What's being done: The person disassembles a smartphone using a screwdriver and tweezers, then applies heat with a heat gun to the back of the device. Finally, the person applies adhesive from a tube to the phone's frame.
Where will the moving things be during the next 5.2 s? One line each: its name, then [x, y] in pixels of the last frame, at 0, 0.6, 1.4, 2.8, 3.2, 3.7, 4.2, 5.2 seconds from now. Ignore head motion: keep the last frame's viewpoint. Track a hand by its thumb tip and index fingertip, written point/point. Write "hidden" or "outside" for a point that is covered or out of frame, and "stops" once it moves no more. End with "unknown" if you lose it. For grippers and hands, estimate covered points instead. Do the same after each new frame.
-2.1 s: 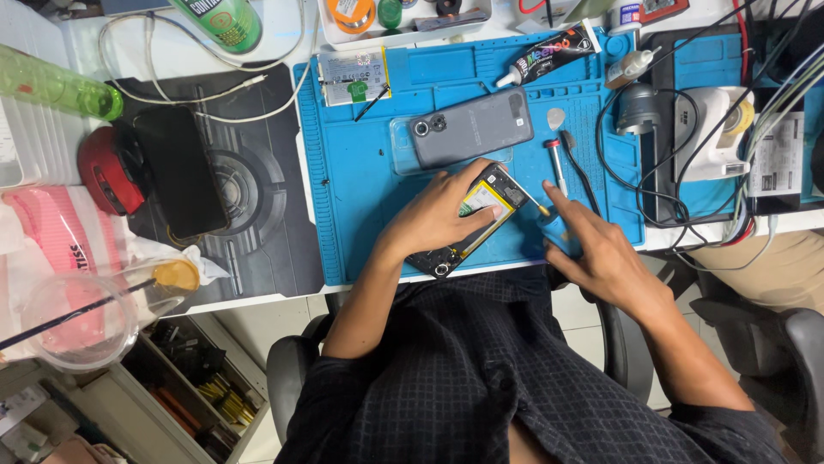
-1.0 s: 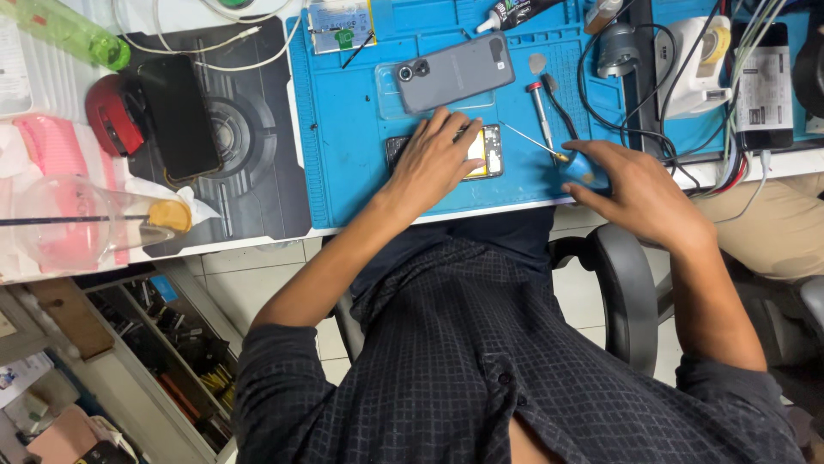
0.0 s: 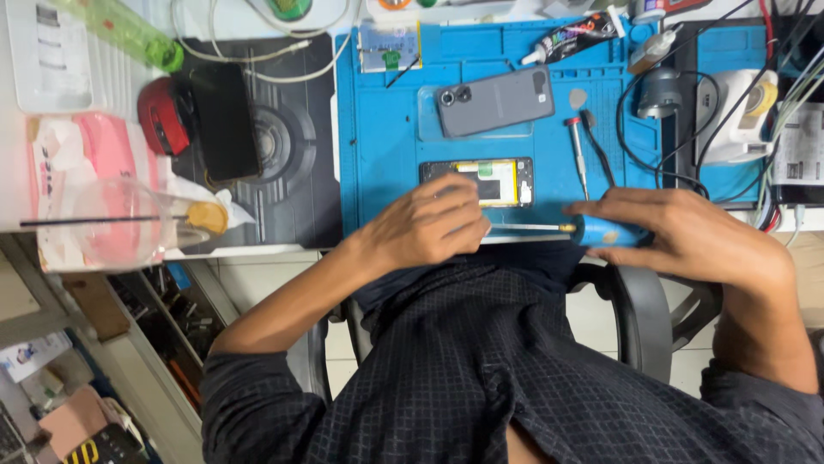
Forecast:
blue electric rotary tool with metal shaft: [608, 232] [598, 209] [547, 42] outside outside stops
black adhesive tube: [578, 36] [578, 36] [578, 36] [578, 36] [578, 36] [578, 36] [578, 36] [594, 9]
left hand: [483, 233]/[478, 224] [479, 233]/[468, 214] [394, 129]/[393, 107] [346, 128]/[341, 126] [362, 122]/[352, 118] [355, 114]/[360, 94] [435, 135]/[428, 56] [427, 208]/[422, 124]
right hand: [596, 265]/[571, 208] [592, 250]/[563, 192] [536, 65]/[556, 12] outside [555, 170]/[557, 137] [584, 225]/[579, 202] [663, 101]/[666, 75] [578, 32]/[596, 4]

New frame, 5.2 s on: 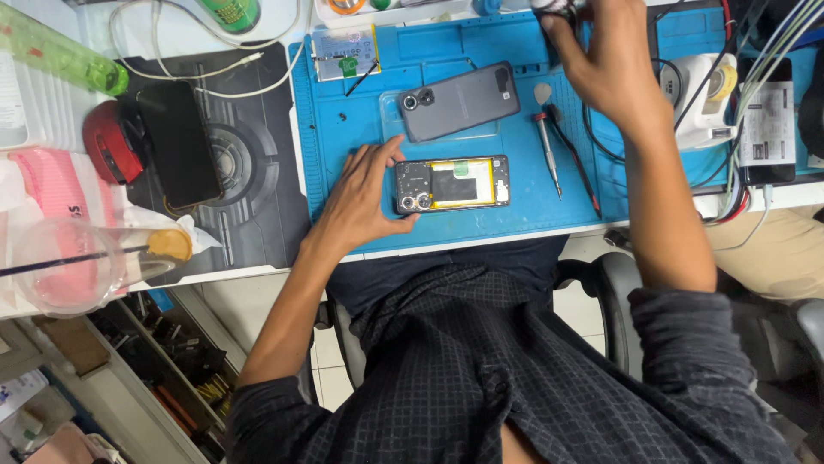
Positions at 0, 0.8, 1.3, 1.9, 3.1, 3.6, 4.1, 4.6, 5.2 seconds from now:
black adhesive tube: [561, 10] [490, 117] [504, 96] [509, 95] [537, 92] [565, 80] [595, 81] [601, 99] [588, 117]
small white tube cap: hidden [419, 141] hidden hidden [442, 92] [467, 48] [489, 40] [512, 32] [512, 32]
left hand: [412, 219]/[399, 135] [422, 145]/[427, 122] [448, 121]/[436, 110] [443, 116]/[441, 112] [445, 85]/[439, 96] [469, 57]/[465, 42] [515, 93]/[514, 65] [499, 97]/[504, 84] [489, 103]/[490, 97]
right hand: [547, 33]/[562, 4] [493, 119]/[506, 97] [517, 86]/[498, 78] [521, 82]/[500, 78] [508, 91]/[505, 76] [561, 82]/[545, 76] [583, 80]/[560, 79] [574, 95]/[577, 71] [558, 107]/[526, 105]

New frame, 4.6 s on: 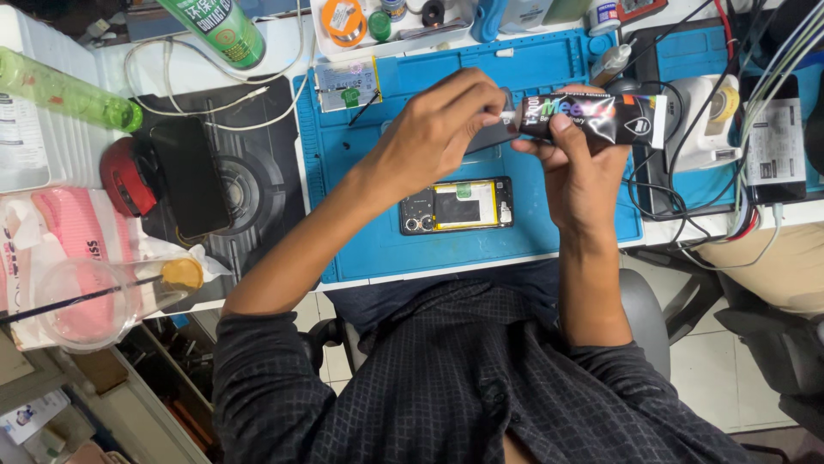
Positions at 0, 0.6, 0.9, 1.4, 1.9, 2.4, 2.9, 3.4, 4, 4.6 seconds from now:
black adhesive tube: [590, 119] [578, 136] [550, 145] [550, 148] [550, 162] [521, 160] [513, 183] [522, 153] [551, 118] [551, 128]
left hand: [491, 120]/[494, 108] [482, 125]/[481, 120] [465, 135]/[456, 136] [457, 142]/[447, 144] [386, 118]/[385, 137] [413, 160]/[409, 126] [429, 185]/[422, 178] [415, 181]/[408, 174] [413, 245]/[404, 175] [409, 247]/[403, 183]
right hand: [563, 115]/[566, 92] [549, 127]/[518, 126] [523, 137]/[499, 127] [525, 144]/[506, 126] [519, 178]/[503, 142] [482, 173]/[469, 142] [473, 196]/[461, 170] [484, 174]/[473, 156] [516, 134]/[513, 120] [515, 142]/[514, 129]

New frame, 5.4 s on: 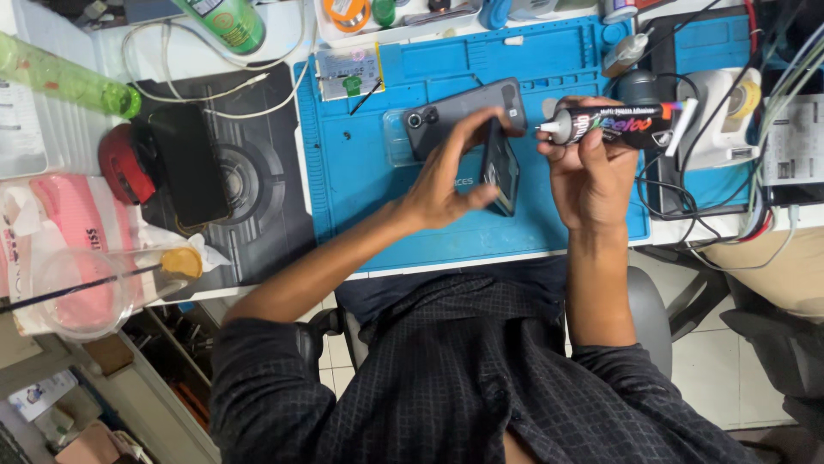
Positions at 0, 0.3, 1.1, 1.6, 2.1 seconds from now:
black adhesive tube: [621, 126] [655, 150] [584, 219] [578, 214] [573, 211]
left hand: [494, 191]/[493, 107] [447, 86]/[541, 77] [448, 137]/[557, 117] stops
right hand: [596, 130]/[585, 100] [607, 148]/[611, 116] [536, 199]/[560, 178] [530, 187]/[554, 173] [527, 181]/[550, 166]

